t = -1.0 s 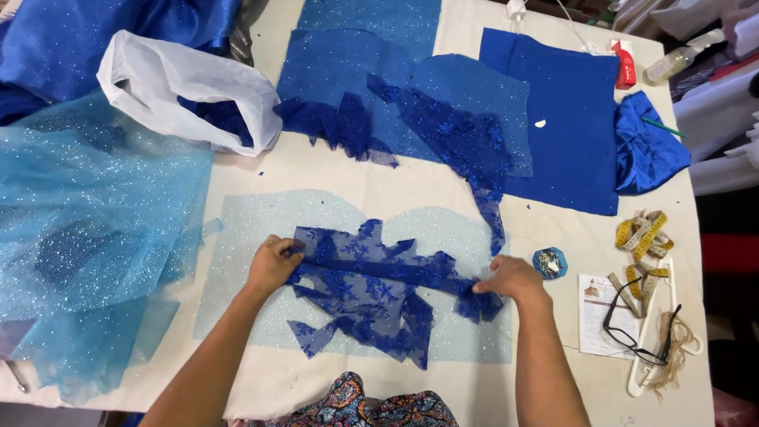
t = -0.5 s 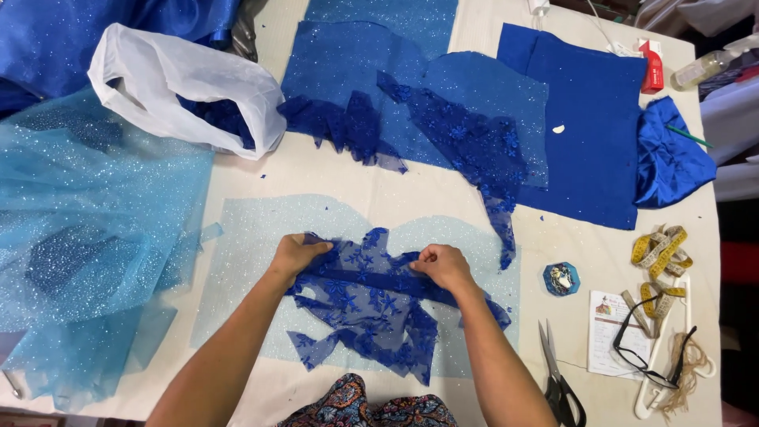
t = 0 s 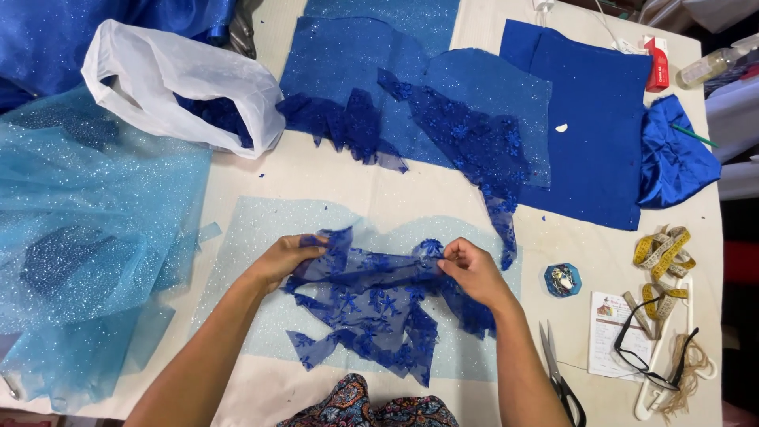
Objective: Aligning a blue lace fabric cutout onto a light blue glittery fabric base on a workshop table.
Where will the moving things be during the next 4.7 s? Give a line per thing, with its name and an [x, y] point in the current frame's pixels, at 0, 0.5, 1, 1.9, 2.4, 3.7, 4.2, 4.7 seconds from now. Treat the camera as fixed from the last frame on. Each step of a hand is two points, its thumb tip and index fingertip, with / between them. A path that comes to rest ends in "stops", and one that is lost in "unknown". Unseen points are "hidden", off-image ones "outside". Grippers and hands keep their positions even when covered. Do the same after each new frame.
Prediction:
blue floral lace cutout: [374, 301] [366, 295] [363, 295] [363, 295] [363, 296] [368, 277] stops
left hand: [324, 252]/[330, 242] [294, 225]/[293, 208] [260, 207]/[246, 191] [239, 206]/[248, 192] [327, 227]/[319, 223] [335, 204]/[323, 193] [326, 210]/[322, 201] [328, 206]/[326, 199]
right hand: [440, 266]/[444, 261] [430, 280]/[426, 278] [436, 258]/[440, 248] [425, 262]/[432, 252] [378, 295]/[388, 293] [438, 245]/[443, 238] [451, 228]/[458, 214] [404, 205]/[420, 199]

